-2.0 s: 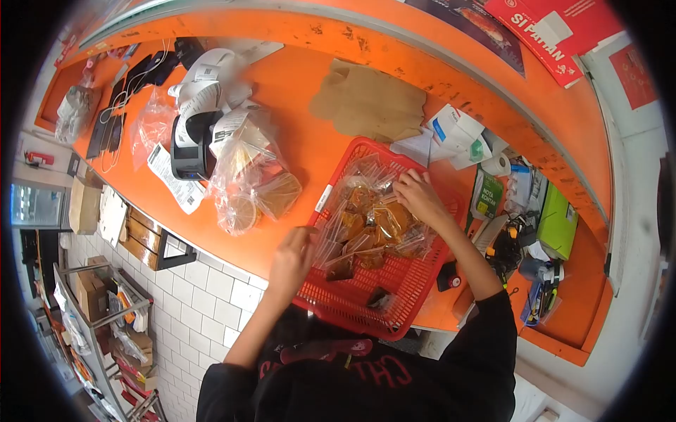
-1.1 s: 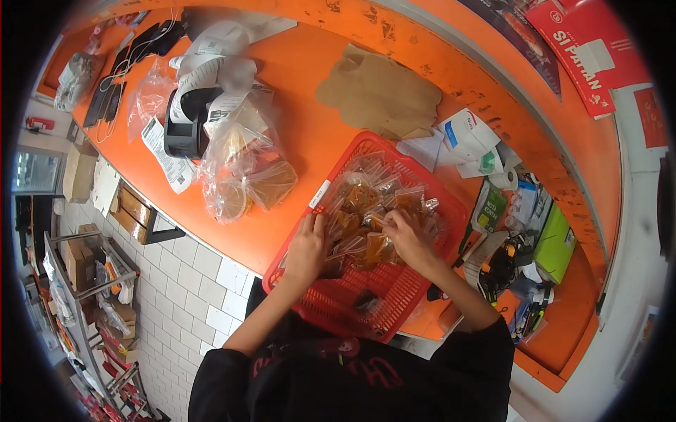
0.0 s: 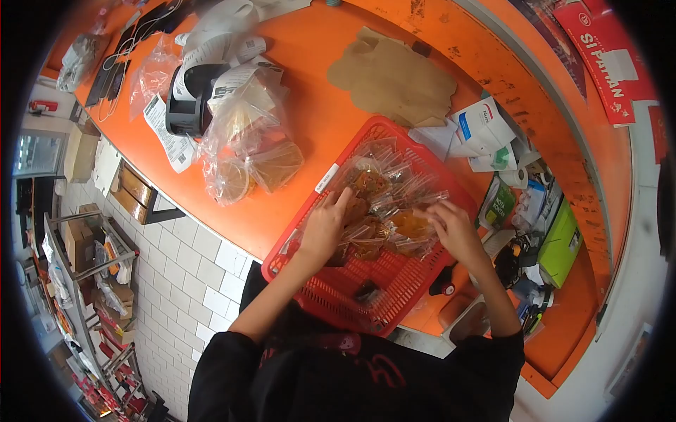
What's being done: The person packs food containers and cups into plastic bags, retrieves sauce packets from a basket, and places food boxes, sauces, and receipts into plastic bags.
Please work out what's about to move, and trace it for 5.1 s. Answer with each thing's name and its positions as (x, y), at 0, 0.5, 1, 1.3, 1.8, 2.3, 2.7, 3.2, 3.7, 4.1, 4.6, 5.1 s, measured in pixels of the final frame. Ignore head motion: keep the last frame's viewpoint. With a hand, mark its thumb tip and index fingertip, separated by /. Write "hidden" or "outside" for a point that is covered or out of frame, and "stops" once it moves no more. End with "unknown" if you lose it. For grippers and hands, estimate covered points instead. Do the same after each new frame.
bunch of orange sauce packets: (354, 214) (352, 216) (357, 223) (366, 234) (77, 321) (131, 400) (200, 419) (173, 411) (133, 419) (147, 418) outside outside
bunch of orange sauce packets: hidden (368, 256) (379, 268) (392, 269) (166, 343) (92, 372) (94, 391) (110, 404) (104, 402) (103, 405) (100, 394) (98, 391)
left hand: (336, 219)/(345, 194) (350, 230)/(345, 207) (356, 243)/(360, 229) (356, 222)/(351, 216) (71, 324)/(64, 310) (130, 402)/(132, 404) outside (173, 413)/(178, 415) (135, 421)/outside (148, 421)/outside outside outside
right hand: (435, 220)/(431, 211) (385, 271)/(380, 264) (385, 277)/(383, 270) (403, 287)/(399, 274) (195, 362)/(165, 356) (81, 367)/(81, 369) (88, 387)/(89, 389) (105, 401)/(106, 402) (101, 399)/(101, 400) (100, 403)/(99, 402) (96, 392)/(96, 391) (97, 390)/(96, 389)

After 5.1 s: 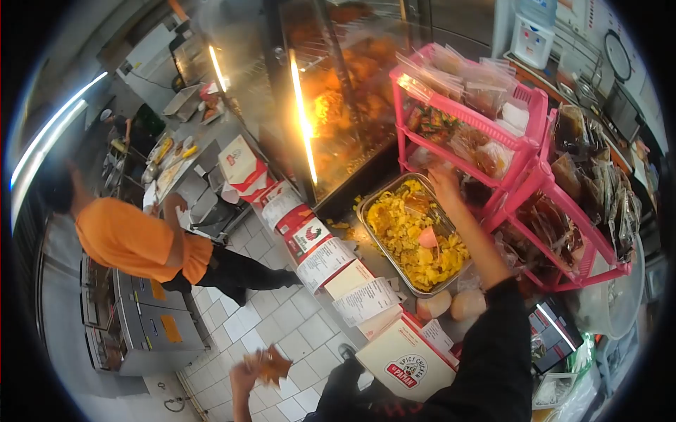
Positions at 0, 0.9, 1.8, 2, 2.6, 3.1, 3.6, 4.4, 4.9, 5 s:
red tape dispenser: (473, 420) (473, 420) (483, 413) (499, 407) stops
cream and red chicken box: (479, 379) (479, 379) (479, 379) (479, 379) (481, 384) (471, 396) outside hidden hidden hidden
cream and red chicken box: (462, 385) (462, 385) (462, 385) (462, 385) (476, 375) (487, 366) (527, 384) hidden hidden hidden
left hand: (260, 366)/(253, 369) (430, 142)/(434, 139) (341, 386)/(345, 390) (385, 412)/(386, 411) (451, 385)/(450, 371) (442, 392)/(450, 380) outside/(483, 410) unknown
right hand: (435, 170)/(434, 162) (520, 327)/(513, 325) outside outside/(517, 417) (483, 403)/(499, 385) (465, 416)/(498, 401) outside unknown

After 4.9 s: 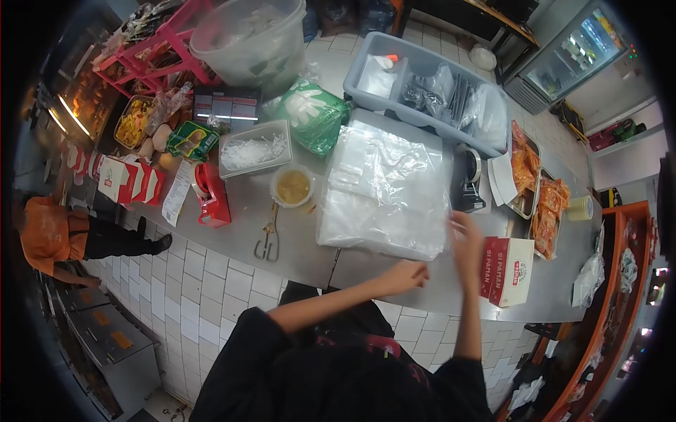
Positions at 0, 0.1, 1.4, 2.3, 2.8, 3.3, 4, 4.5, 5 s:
cream and red chicken box: (512, 272) (512, 272) (512, 272) (520, 269) (429, 266) (451, 290) (501, 302) (474, 289) (442, 273)
cream and red chicken box: (489, 269) (489, 269) (489, 269) (489, 269) (489, 269) (489, 269) (499, 266) (466, 306) (423, 293)
clear plastic carrier bag: (384, 188) (384, 188) (255, 270) (453, 263) (418, 272) (467, 297) (464, 305) (407, 266) (447, 314)
left hand: (426, 273)/(425, 275) (411, 259)/(412, 261) (181, 290)/(177, 304) (464, 252)/(456, 244) (379, 227)/(388, 225) (460, 301)/(470, 282) (435, 290)/(447, 272) (417, 257)/(426, 248) (403, 300)/(423, 285)
right hand: (446, 227)/(453, 215) (416, 218)/(422, 203) (375, 256)/(394, 267) (510, 263)/(542, 243) (421, 295)/(421, 248) (406, 302)/(412, 270) (488, 268)/(519, 243) (452, 340)/(508, 262) (447, 326)/(440, 303)

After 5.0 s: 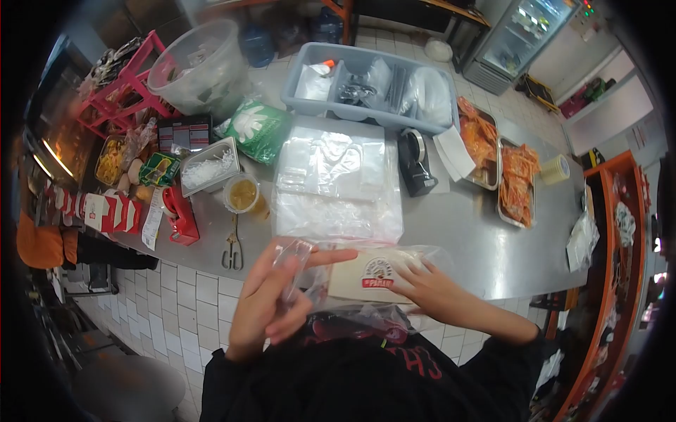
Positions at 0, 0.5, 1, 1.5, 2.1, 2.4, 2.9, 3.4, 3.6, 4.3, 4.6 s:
cream and red chicken box: (337, 230) (299, 218) (270, 221) (257, 248) hidden hidden hidden hidden hidden hidden hidden
cream and red chicken box: (373, 275) (315, 258) (283, 264) (284, 283) (280, 307) (300, 301) (318, 302) (336, 291) (342, 272) (330, 312) (293, 312)
clear plastic carrier bag: (364, 280) (311, 256) (275, 259) (280, 279) (280, 304) (296, 303) (316, 303) (326, 292) (339, 281) (332, 324) (312, 330)
clear disposable plastic glove: (315, 84) (301, 76) (310, 79) (316, 71) (246, 82) (325, 302) (275, 347) hidden hidden hidden hidden
left hand: (287, 254)/(316, 244) (252, 283)/(268, 277) (231, 286)/(249, 283) (242, 301)/(260, 300) (237, 299)/(256, 286) (290, 337)/(297, 316) (256, 307)/(242, 290) (266, 325)/(226, 261) (331, 315)/(336, 273) (366, 366)/(382, 360) (326, 364)/(349, 364)
right hand: (407, 307)/(390, 282) (303, 81)/(309, 84) (314, 69)/(319, 66) (332, 50)/(335, 47) (324, 150)/(325, 136) (334, 328)/(334, 322) (368, 348)/(373, 332) (425, 323)/(448, 270) (348, 300)/(362, 267) (331, 368)/(301, 341) (328, 366)/(301, 346)

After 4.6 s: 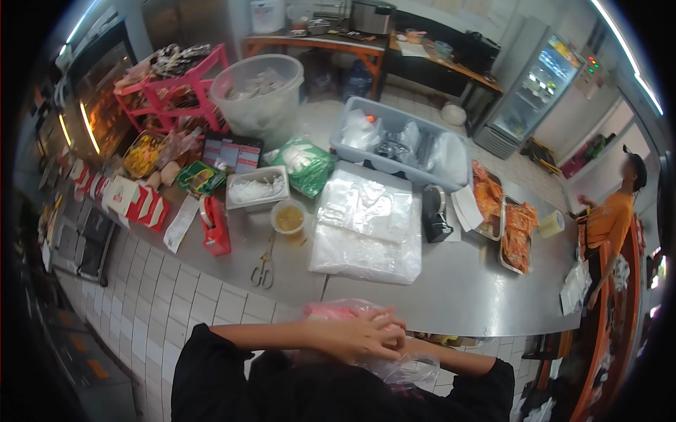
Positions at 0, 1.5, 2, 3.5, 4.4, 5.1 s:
cream and red chicken box: (340, 319) (338, 286) (317, 305) (332, 291) (323, 294) (322, 296)
clear plastic carrier bag: (359, 332) (327, 299) (314, 299) (316, 290) (317, 296) (319, 297)
left hand: (369, 363)/(392, 361) (293, 258)/(312, 252) (309, 309)/(282, 268) (304, 298)/(298, 291) (307, 319)/(306, 306) (311, 316)/(312, 298)
right hand: (363, 372)/(338, 353) (323, 302)/(313, 292) (325, 297)/(306, 284) (316, 310)/(313, 301) (323, 302)/(318, 300) (326, 299)/(322, 295)

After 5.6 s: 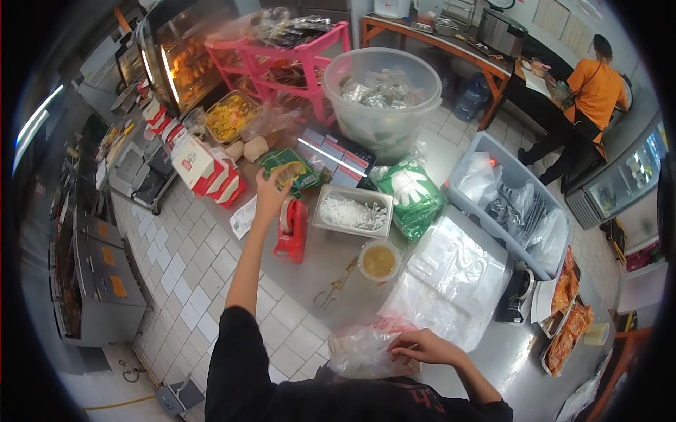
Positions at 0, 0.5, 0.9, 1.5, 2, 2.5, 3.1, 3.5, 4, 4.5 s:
green and orange snack bag: (289, 170) (390, 169) (458, 157) (440, 152) stops
small dark green sauce packet: hidden hidden (318, 177) (386, 83) hidden hidden hidden hidden hidden hidden
white printed order receipt: (244, 218) (244, 218) (244, 218) (244, 218) (247, 218) (401, 335) (439, 371) (403, 369) (403, 383) (403, 379)
left hand: (287, 182)/(280, 167) (361, 173)/(363, 156) (316, 169)/(311, 164) (276, 181)/(271, 167) (253, 218)/(249, 206) (397, 342)/(398, 298) (438, 363)/(439, 321) (389, 364)/(394, 348) (383, 366)/(403, 357) (460, 335)/(460, 323)
right hand: (398, 348)/(394, 347) (411, 183)/(416, 165) (446, 183)/(461, 161) (394, 104)/(394, 76) (520, 284)/(525, 282) (527, 325)/(522, 328) (438, 400)/(485, 367) (415, 394)/(441, 370) (406, 336)/(430, 342) (529, 308)/(534, 311)

